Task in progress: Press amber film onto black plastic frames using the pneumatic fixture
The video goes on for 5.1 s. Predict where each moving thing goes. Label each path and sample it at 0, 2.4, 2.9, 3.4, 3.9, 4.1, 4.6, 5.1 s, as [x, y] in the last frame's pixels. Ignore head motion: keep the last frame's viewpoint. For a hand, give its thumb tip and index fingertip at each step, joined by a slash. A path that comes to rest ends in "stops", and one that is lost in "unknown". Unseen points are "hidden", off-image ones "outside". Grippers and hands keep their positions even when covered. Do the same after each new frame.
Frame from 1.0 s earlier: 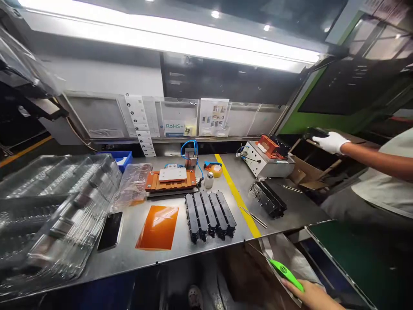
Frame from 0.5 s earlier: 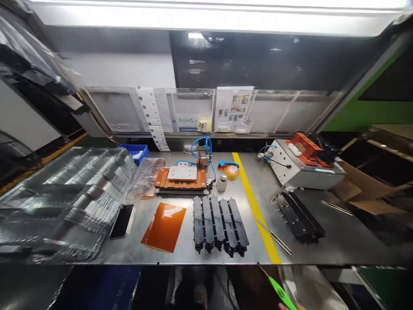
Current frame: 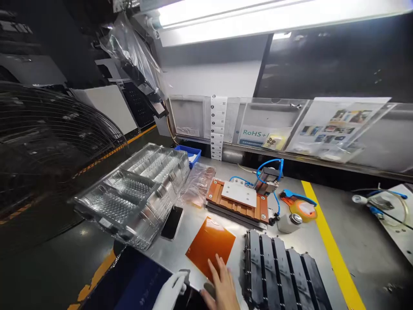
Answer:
amber film sheet: [210, 247] [210, 249] [217, 243] [281, 212] [244, 218] [245, 213] [244, 190] [242, 186]
left hand: [186, 277]/[190, 277] [219, 254]/[219, 250] [217, 248]/[215, 250] [186, 240]/[186, 233] [238, 216]/[239, 222] [235, 210]/[232, 215] [229, 184]/[225, 190] [226, 184]/[222, 186]

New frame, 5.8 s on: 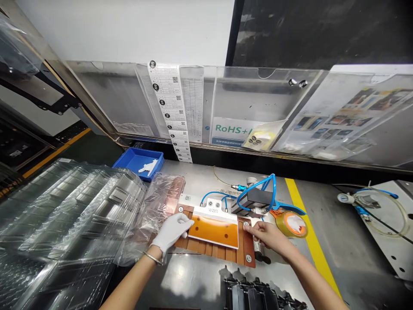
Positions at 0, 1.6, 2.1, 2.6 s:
amber film sheet: [214, 230] [216, 239] [216, 239] hidden
black plastic frame: [228, 294] [205, 282] [213, 244] [213, 232]
left hand: [193, 221]/[189, 225] [202, 301]/[200, 274] [207, 264]/[206, 251] [216, 260]/[217, 249]

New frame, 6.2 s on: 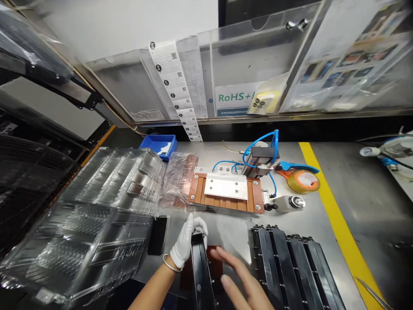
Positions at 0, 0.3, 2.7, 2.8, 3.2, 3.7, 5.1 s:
amber film sheet: [214, 269] hidden [267, 278] [249, 271] [236, 270] hidden [225, 189]
black plastic frame: [201, 271] [200, 276] hidden [196, 251] stops
left hand: [191, 213]/[206, 235] [199, 219]/[211, 240] unknown
right hand: [218, 274]/[209, 248] [217, 270]/[199, 241] [278, 267]/[254, 256] [272, 263]/[251, 256] [257, 263]/[241, 256] [265, 195]/[262, 194] [244, 184]/[250, 191]

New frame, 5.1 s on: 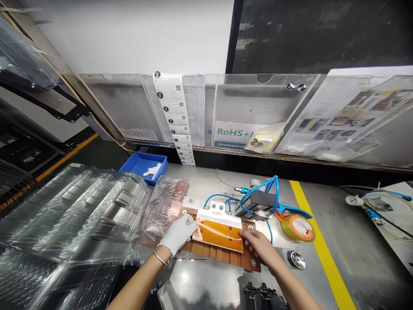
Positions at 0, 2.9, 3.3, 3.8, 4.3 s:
black plastic frame: [168, 298] [214, 223] [217, 225] [215, 254] [204, 300]
left hand: [195, 223]/[191, 228] [219, 252]/[221, 242] [211, 240]/[207, 218] [187, 262]/[186, 256] unknown
right hand: [239, 230]/[246, 240] [279, 283]/[271, 267] [267, 264]/[264, 261] [252, 297]/[246, 281] outside

